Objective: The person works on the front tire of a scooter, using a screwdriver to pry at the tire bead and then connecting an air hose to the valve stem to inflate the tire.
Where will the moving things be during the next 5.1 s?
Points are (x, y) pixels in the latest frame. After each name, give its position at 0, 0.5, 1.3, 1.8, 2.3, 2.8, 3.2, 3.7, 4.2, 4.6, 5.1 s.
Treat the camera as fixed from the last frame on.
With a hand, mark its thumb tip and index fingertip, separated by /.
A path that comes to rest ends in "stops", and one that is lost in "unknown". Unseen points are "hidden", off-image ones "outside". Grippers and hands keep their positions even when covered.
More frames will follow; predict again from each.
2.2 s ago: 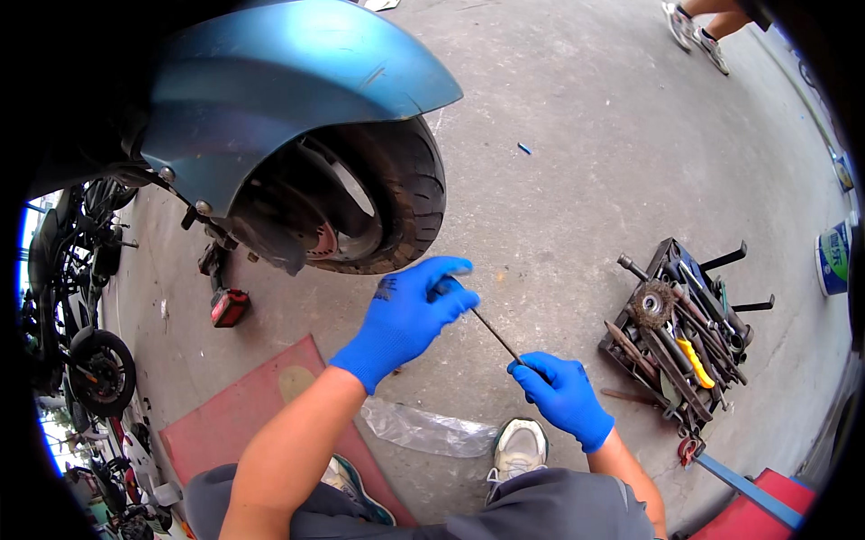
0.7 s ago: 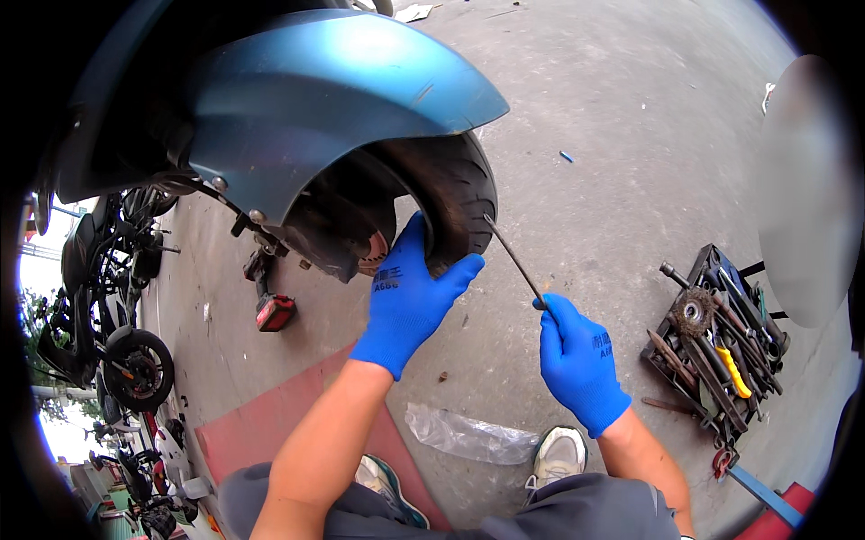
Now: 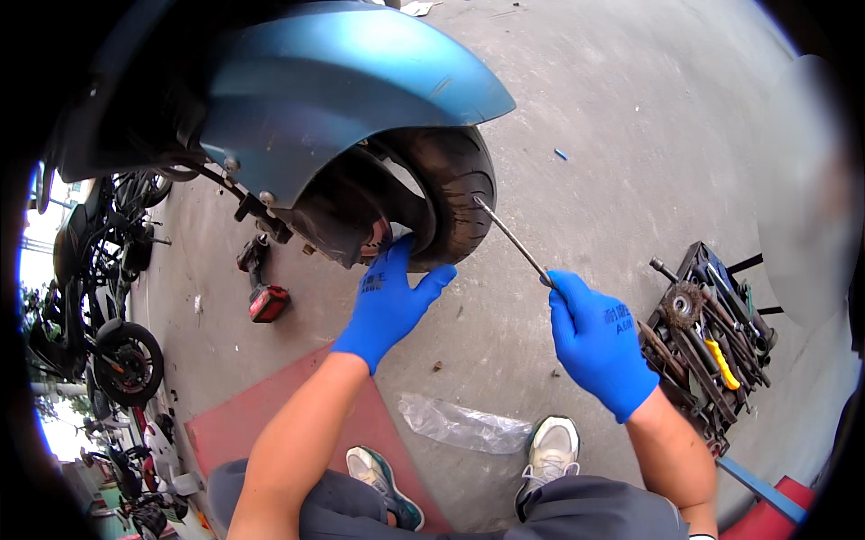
green-handled screwdriver: (534, 265) (551, 322) (591, 314) stops
scooter front wheel with black tire: (395, 197) (399, 192) (390, 191) (394, 190) (397, 189) (390, 191) (381, 188) (372, 183) (379, 196) (384, 197) (383, 186)
left hand: (447, 269)/(417, 235) (479, 157)/(439, 136) (431, 379)/(437, 348) (432, 364)/(438, 337) (387, 182)/(382, 122) (378, 201)/(359, 168) (413, 183)/(404, 187) (426, 205)/(386, 177) (431, 303)/(415, 330) (379, 345)/(370, 349) (417, 347)/(412, 338)
right hand: (558, 298)/(557, 287) (544, 310)/(554, 292) (432, 188)/(451, 156) (434, 213)/(453, 164) (477, 275)/(514, 236) (427, 165)/(451, 134) (429, 170)/(452, 137) (430, 175)/(452, 145) (425, 166)/(449, 127) (431, 164)/(452, 125) (456, 239)/(477, 194)

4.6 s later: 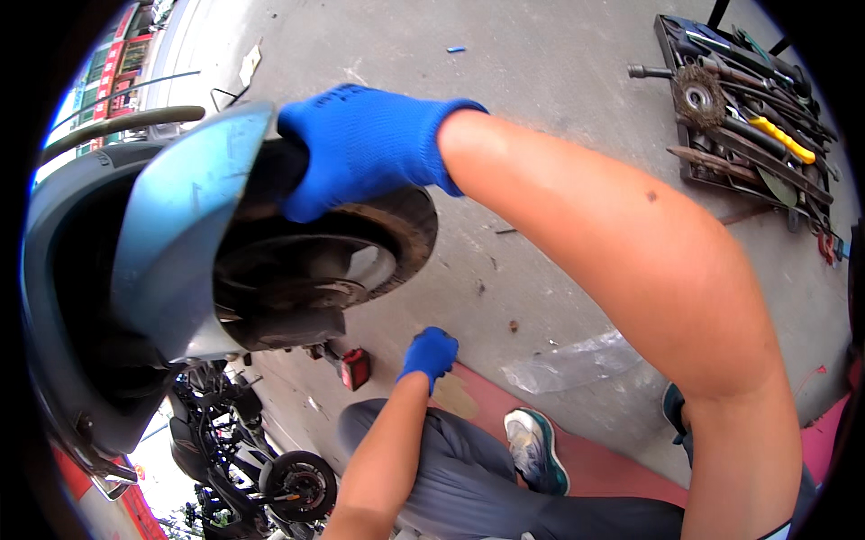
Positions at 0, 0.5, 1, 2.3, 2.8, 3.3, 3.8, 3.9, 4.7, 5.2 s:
scooter front wheel with black tire: (319, 254) (309, 244) stops
left hand: (456, 338)/(452, 345) (481, 323)/(475, 314) (492, 321)/(487, 305) (494, 323)/(488, 302) (494, 329)/(490, 307) (480, 314)/(472, 285) (387, 224)/(327, 219) (384, 216)/(333, 211) (304, 211)/(290, 226) (304, 224)/(300, 218)
right hand: (298, 216)/(299, 151) (396, 238)/(389, 171) (304, 219)/(315, 164) (347, 239)/(344, 160) (364, 217)/(343, 152) (367, 222)/(346, 153) (295, 216)/(290, 158) (299, 214)/(291, 159) (294, 215)/(301, 167) (291, 218)/(298, 167)

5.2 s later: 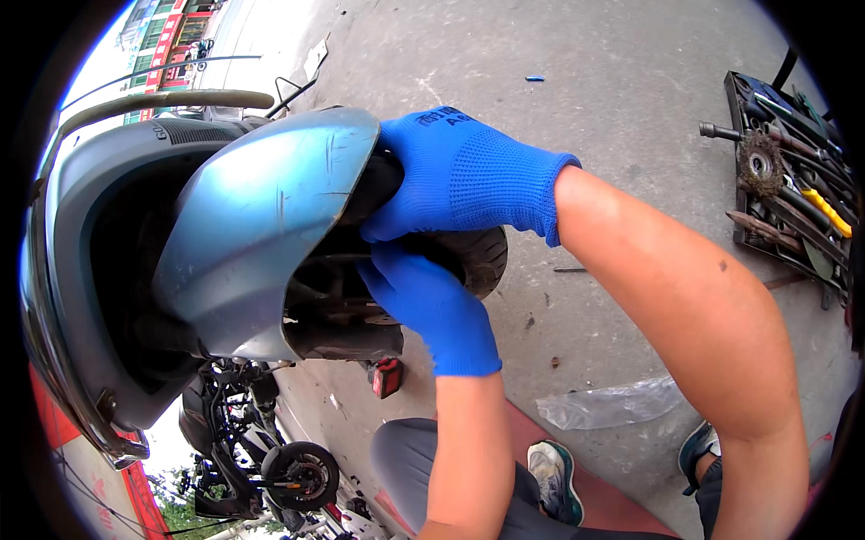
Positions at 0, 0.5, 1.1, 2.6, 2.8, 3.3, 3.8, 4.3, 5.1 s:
scooter front wheel with black tire: (385, 256) (389, 258) (393, 265) (387, 258) (387, 253) (387, 255) (388, 252) (389, 251) (400, 267)
left hand: (386, 235)/(375, 225) (379, 217)/(377, 214) (419, 218)/(390, 218) (532, 365)/(536, 357) (543, 368)/(535, 367) (555, 360)/(548, 347) (555, 361)/(549, 348) (555, 365)/(548, 349) (538, 391)/(534, 362)
right hand: (379, 230)/(387, 177) (388, 217)/(383, 170) (404, 215)/(396, 167) (410, 239)/(414, 176) (445, 252)/(436, 180) (425, 236)/(402, 155) (442, 239)/(421, 163) (490, 268)/(482, 190) (453, 151)/(447, 135)

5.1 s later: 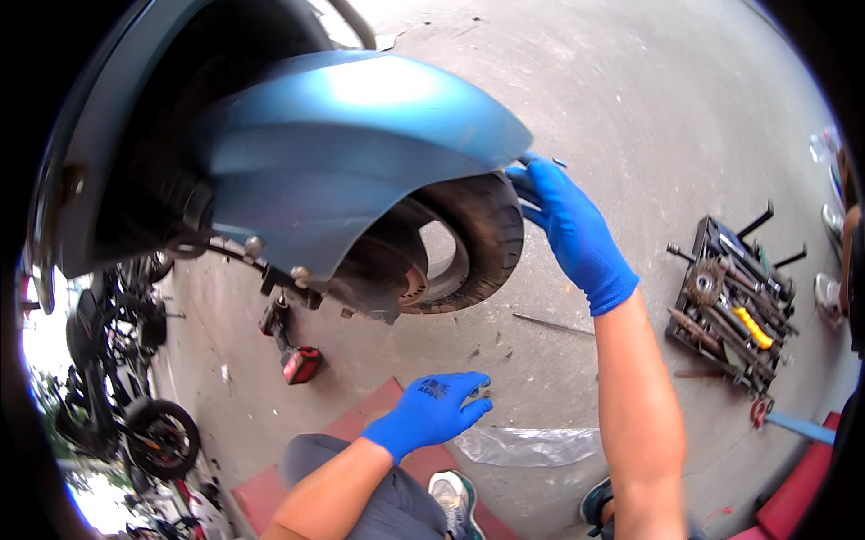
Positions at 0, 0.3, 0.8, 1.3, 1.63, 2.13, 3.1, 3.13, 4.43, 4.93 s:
scooter front wheel with black tire: (419, 247) (425, 273) (422, 273) (393, 264) (434, 267) (415, 273) (430, 247) (430, 249) (429, 220) (426, 222)
left hand: (485, 408)/(484, 383) (435, 420)/(426, 375) (436, 406)/(413, 358) (275, 389)/(274, 352) (61, 360)/(54, 310) (401, 406)/(395, 380) (479, 433)/(472, 408) (481, 433)/(473, 407) (498, 440)/(487, 424) (499, 441)/(488, 427)
right hand: (527, 177)/(510, 165) (507, 208)/(499, 188) (497, 204)/(494, 187) (448, 203)/(452, 183) (525, 190)/(505, 179) (487, 200)/(480, 207) (552, 164)/(529, 154) (553, 159)/(531, 150) (548, 139)/(526, 128) (552, 130)/(531, 125)

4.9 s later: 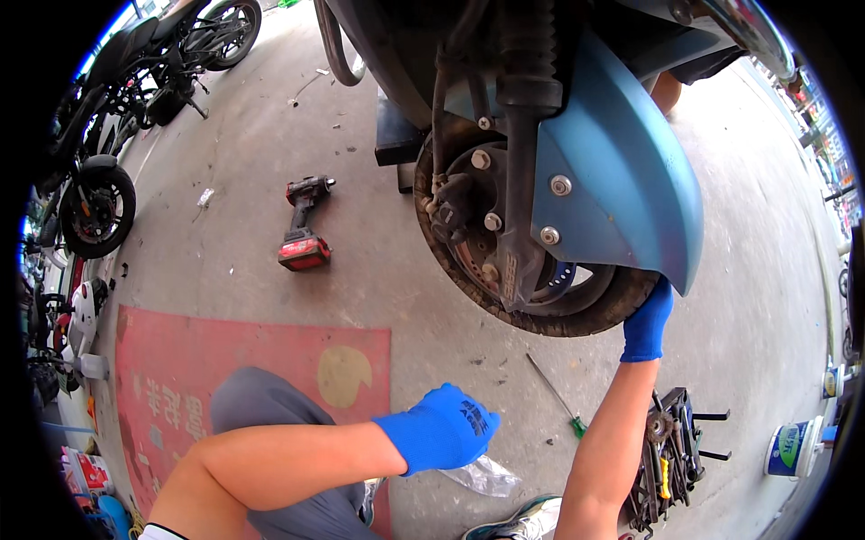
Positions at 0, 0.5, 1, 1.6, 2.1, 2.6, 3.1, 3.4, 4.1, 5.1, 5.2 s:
scooter front wheel with black tire: (527, 238) (524, 236) (523, 237) (521, 236) (521, 253) (506, 249) (501, 250) (504, 248) (523, 311) (478, 219) (476, 219)
left hand: (478, 447)/(472, 430) (477, 453)/(475, 434) (474, 452)/(467, 436) (466, 448)/(463, 437) (459, 448)/(468, 427) (466, 442)/(468, 418) (459, 446)/(455, 431) (463, 444)/(472, 423) (471, 388)/(468, 352) (369, 235)/(370, 206) (366, 235)/(365, 204)
right hand: (665, 266)/(652, 248) (658, 271)/(646, 250) (658, 268)/(645, 250) (653, 269)/(641, 250) (645, 264)/(631, 247) (629, 272)/(614, 258) (627, 277)/(612, 258) (624, 267)/(607, 252) (595, 310)/(585, 292) (364, 413)/(370, 406) (367, 415)/(370, 409)

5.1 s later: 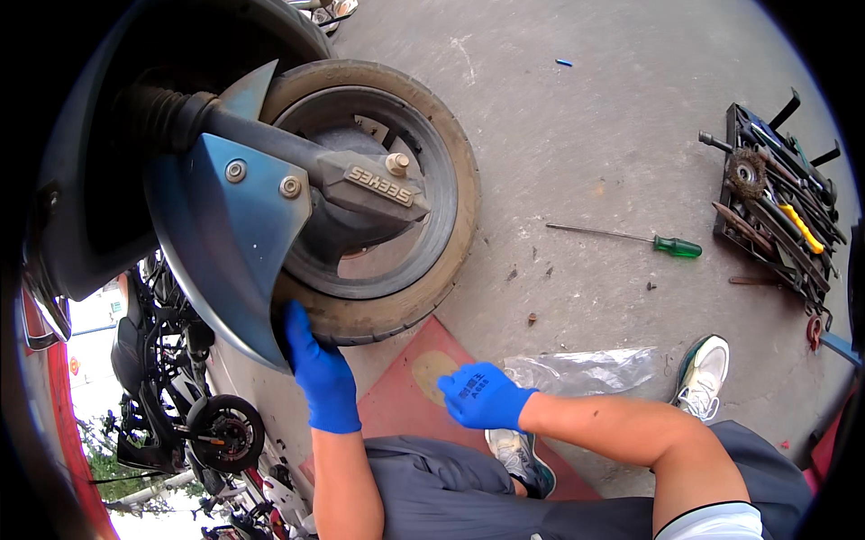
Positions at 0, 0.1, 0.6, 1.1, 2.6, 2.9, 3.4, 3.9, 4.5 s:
scooter front wheel with black tire: (354, 200) (354, 201) (355, 201) (351, 203) (355, 201) (354, 197) (357, 195) (354, 188) (394, 244)
left hand: (289, 308)/(288, 283) (288, 310)/(285, 286) (295, 309)/(286, 288) (392, 321)/(376, 300) (353, 319)/(327, 301) (315, 309)/(298, 293) (314, 307)/(295, 291) (320, 299)/(302, 283) (348, 276)/(345, 266)
right hand: (451, 402)/(452, 392) (461, 399)/(462, 392) (460, 402)/(462, 395) (460, 404)/(465, 398) (357, 247)/(377, 249) (371, 251)/(390, 249) (372, 252)/(392, 252) (389, 257)/(392, 238) (416, 245)/(411, 233)

